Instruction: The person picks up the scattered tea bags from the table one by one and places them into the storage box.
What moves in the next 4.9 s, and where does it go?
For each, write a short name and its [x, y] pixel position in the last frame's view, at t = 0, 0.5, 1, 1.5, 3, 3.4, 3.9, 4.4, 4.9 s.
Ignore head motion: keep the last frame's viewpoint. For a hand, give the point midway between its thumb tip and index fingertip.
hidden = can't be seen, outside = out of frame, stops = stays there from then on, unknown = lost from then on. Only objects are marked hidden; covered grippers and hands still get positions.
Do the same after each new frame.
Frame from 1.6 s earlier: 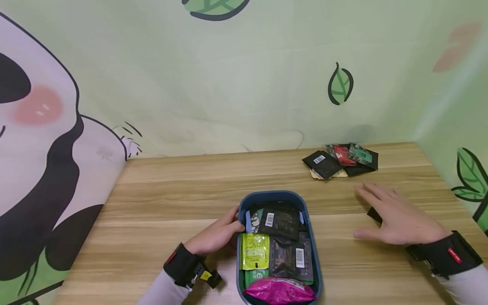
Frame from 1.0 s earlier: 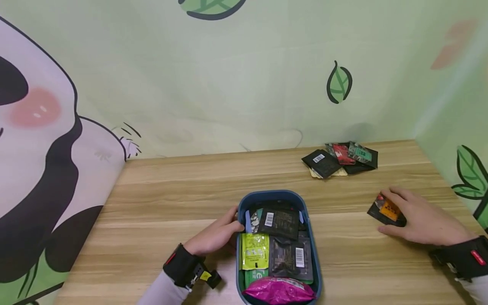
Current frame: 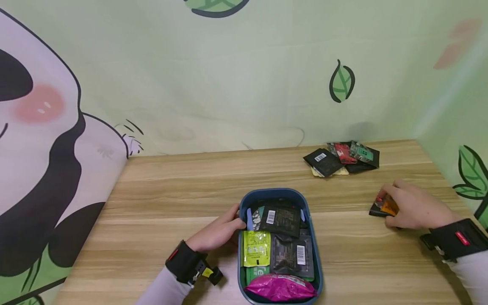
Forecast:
black tea bag with orange label: [383, 207] [378, 206] [338, 198] [281, 206] [260, 218] stops
patterned tea bag with green label: [364, 153] [364, 153] [364, 153] [364, 153] hidden [360, 153] [363, 161] [357, 170] [347, 177]
right hand: [368, 206] [365, 201] [330, 192] [278, 199] [328, 159] [342, 154] [345, 162] [344, 169] [334, 176]

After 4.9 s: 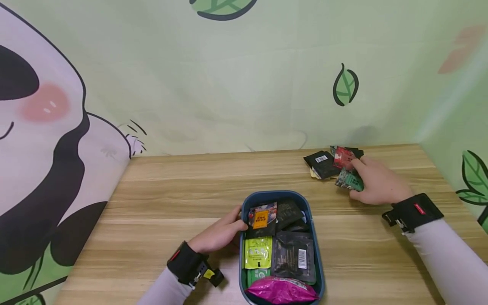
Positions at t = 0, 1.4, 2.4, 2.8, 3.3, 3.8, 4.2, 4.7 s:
patterned tea bag with green label: [350, 180] [268, 249] stops
red tea bag: [344, 158] [344, 158] [342, 156] [342, 167] [346, 172] [345, 175] [334, 175] [300, 216]
right hand: [337, 179] [272, 241] [323, 170] [327, 174] [334, 177] [337, 176] [323, 178] [291, 215]

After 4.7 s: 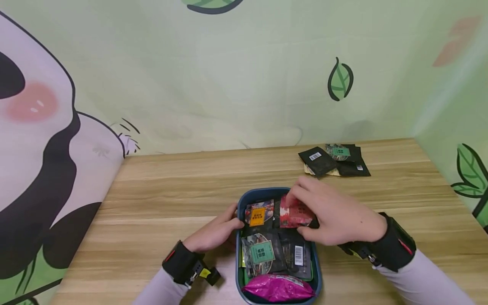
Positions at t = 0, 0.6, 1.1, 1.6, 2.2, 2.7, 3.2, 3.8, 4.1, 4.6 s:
red tea bag: [296, 213] [287, 247] [283, 257] stops
black tea bag with barcode: [317, 160] [317, 160] [317, 160] [317, 160] [313, 157] [312, 159] [318, 166] [300, 186] [284, 212] [271, 243]
right hand: [287, 213] [273, 245] [282, 200] [301, 164] [305, 155] [305, 159] [312, 165] [290, 184] [274, 209] [258, 237]

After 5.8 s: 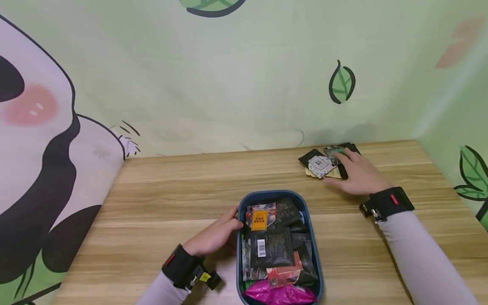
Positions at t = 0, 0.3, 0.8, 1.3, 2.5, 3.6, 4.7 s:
patterned tea bag with green label: [336, 152] [339, 154] [337, 162] [338, 164] [337, 166] [265, 222] [265, 222]
right hand: [321, 165] [323, 167] [320, 180] [324, 164] [324, 164] [270, 218] [316, 167]

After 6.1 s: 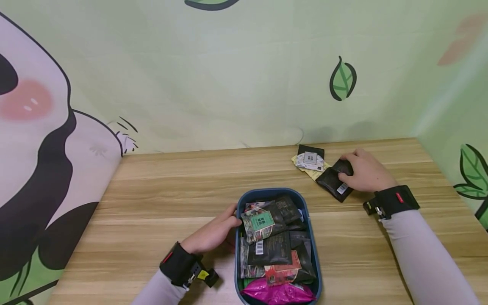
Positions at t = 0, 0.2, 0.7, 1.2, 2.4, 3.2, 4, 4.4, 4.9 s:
black tea bag with barcode: [343, 168] [343, 167] [331, 162] [293, 199] [271, 219] stops
black tea bag with barcode: [334, 185] [334, 185] [334, 185] [334, 185] [334, 185] [334, 185] [328, 179] [329, 179] [325, 173]
right hand: [329, 165] [330, 164] [317, 160] [278, 195] [270, 207] [314, 169] [318, 177] [319, 177] [314, 171]

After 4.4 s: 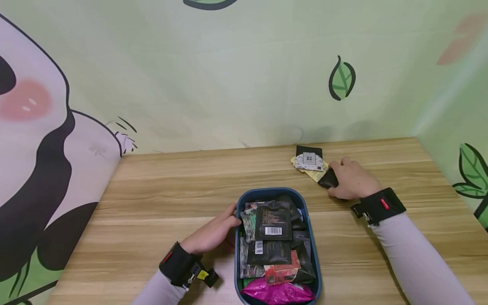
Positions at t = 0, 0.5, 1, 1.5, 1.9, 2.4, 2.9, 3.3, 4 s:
black tea bag with barcode: [329, 179] [324, 173] [297, 199] [275, 237] [269, 241] stops
right hand: [319, 177] [313, 171] [281, 194] [261, 229] [256, 237] [263, 222] [279, 184] [290, 166] [297, 160]

